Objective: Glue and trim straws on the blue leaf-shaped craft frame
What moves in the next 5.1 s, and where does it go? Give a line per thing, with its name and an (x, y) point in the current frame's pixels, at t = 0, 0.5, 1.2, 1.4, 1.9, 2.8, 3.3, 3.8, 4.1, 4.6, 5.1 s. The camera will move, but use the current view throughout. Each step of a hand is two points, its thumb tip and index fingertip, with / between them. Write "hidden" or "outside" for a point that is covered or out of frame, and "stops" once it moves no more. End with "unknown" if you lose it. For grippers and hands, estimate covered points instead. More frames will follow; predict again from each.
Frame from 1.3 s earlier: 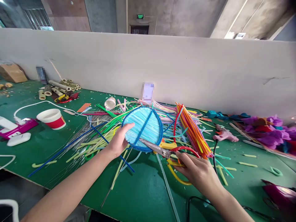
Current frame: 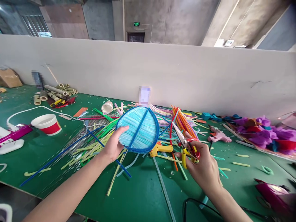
blue leaf-shaped craft frame: (138, 129) (137, 129) (125, 120) (119, 116) (131, 114) (167, 133) (170, 122) (171, 121) (173, 122) (171, 123) (168, 125)
scissors with red and yellow handles: (186, 145) (188, 145) (160, 164) (157, 166) (159, 168) stops
left hand: (129, 126)/(133, 124) (128, 126)/(132, 122) (116, 120)/(116, 117) (112, 119)/(109, 114) (129, 128)/(122, 117) (167, 102)/(165, 109) (169, 108)/(165, 106) (170, 116)/(170, 103) (172, 115)/(172, 103) (170, 115)/(174, 104) (166, 103)/(165, 99)
right hand: (181, 150)/(189, 145) (177, 152)/(187, 144) (166, 171)/(166, 161) (167, 175)/(163, 165) (154, 110)/(153, 111) (188, 104)/(181, 100) (173, 108)/(172, 105) (176, 109)/(174, 109) (175, 111)/(174, 111) (175, 112)/(175, 112) (211, 103)/(207, 107)

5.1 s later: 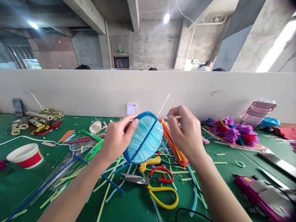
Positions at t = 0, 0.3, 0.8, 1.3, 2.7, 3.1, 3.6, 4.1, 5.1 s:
blue leaf-shaped craft frame: (144, 138) (139, 137) (142, 140) (140, 137) (130, 127) (130, 125) (129, 122) (128, 137) (106, 132)
yellow hot glue gun: (146, 164) (146, 164) (146, 164) (146, 164) (146, 164) (146, 164) (146, 164) (146, 164) (143, 152)
left hand: (139, 122)/(140, 117) (134, 116)/(136, 113) (138, 119)/(139, 115) (135, 117)/(137, 114) (119, 109)/(121, 108) (118, 108)/(120, 108) (116, 108)/(116, 106) (119, 131)/(120, 127) (113, 146)/(109, 139)
right hand: (171, 117)/(169, 120) (169, 118)/(173, 128) (154, 120)/(152, 119) (165, 116)/(164, 118) (155, 120)/(156, 119) (159, 122)/(158, 121) (153, 117)/(152, 118) (148, 130)/(144, 132) (152, 156)/(148, 149)

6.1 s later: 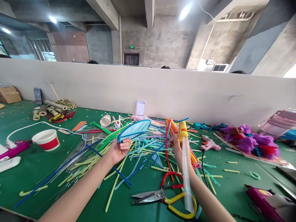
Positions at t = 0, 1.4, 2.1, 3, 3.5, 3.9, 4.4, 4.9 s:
blue leaf-shaped craft frame: (134, 131) (138, 137) (143, 149) (147, 150) (143, 140) (129, 130) stops
yellow hot glue gun: hidden (182, 128) (180, 138) (182, 139) (188, 135) (160, 149) (157, 154) (157, 154)
left hand: (128, 142)/(121, 141) (129, 133)/(129, 130) (135, 136)/(135, 133) (136, 137)/(137, 136) (135, 137)/(136, 134) (122, 128)/(123, 125) stops

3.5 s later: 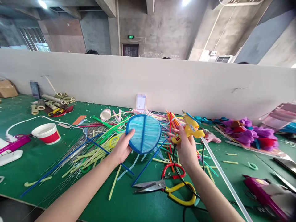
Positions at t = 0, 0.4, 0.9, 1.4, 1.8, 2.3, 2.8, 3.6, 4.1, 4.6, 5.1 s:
blue leaf-shaped craft frame: (144, 133) (130, 123) (130, 121) (131, 122) (131, 122) (130, 121) (130, 122) (131, 122) (131, 122) (134, 130) (136, 133)
yellow hot glue gun: (191, 128) (162, 141) (159, 146) (159, 146) (159, 146) (160, 146) (162, 146) (166, 144) (168, 143) (174, 139) (175, 140)
left hand: (136, 130)/(137, 127) (123, 121)/(124, 119) (123, 120)/(123, 116) (124, 120)/(123, 116) (123, 120)/(123, 116) (123, 120)/(123, 116) (123, 120)/(123, 116) (123, 120)/(123, 117) (124, 120)/(124, 117) (122, 121)/(127, 122) (124, 123)/(128, 126)
right hand: (178, 127)/(178, 127) (155, 145)/(155, 151) (150, 151)/(155, 161) (149, 150)/(157, 164) (150, 150)/(157, 167) (151, 150)/(159, 166) (152, 149)/(160, 166) (156, 146)/(161, 165) (157, 145)/(162, 163) (163, 143)/(161, 147) (164, 142)/(170, 145)

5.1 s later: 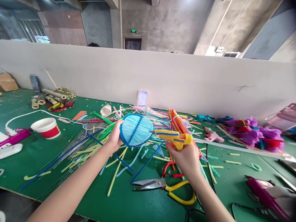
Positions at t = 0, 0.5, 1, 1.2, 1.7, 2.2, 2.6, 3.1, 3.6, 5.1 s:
yellow hot glue gun: (178, 138) (179, 133) (167, 135) (166, 135) (165, 135) (167, 134) (168, 134) (170, 134) (172, 133) (177, 131)
right hand: (166, 140)/(171, 143) (169, 138)/(181, 137) (164, 140)/(170, 134) (164, 141)/(168, 135) (164, 141)/(168, 135) (167, 141)/(169, 135) (169, 141)/(172, 134) (170, 140)/(173, 134) (173, 140)/(175, 134) (179, 138)/(181, 132)

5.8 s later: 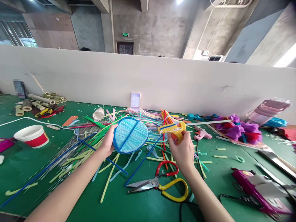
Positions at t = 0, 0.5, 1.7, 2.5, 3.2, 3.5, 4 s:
blue leaf-shaped craft frame: (130, 135) hidden (132, 138) (132, 140) (133, 142) (133, 143) (135, 138)
yellow hot glue gun: (176, 129) (170, 132) (173, 131) (174, 130) (175, 130) (175, 131) (180, 131)
right hand: (169, 135)/(177, 133) (169, 138)/(172, 136) (174, 137)/(174, 136) (176, 138)/(175, 135) (178, 138)/(176, 135) (178, 138)/(176, 135) (171, 133)/(180, 136)

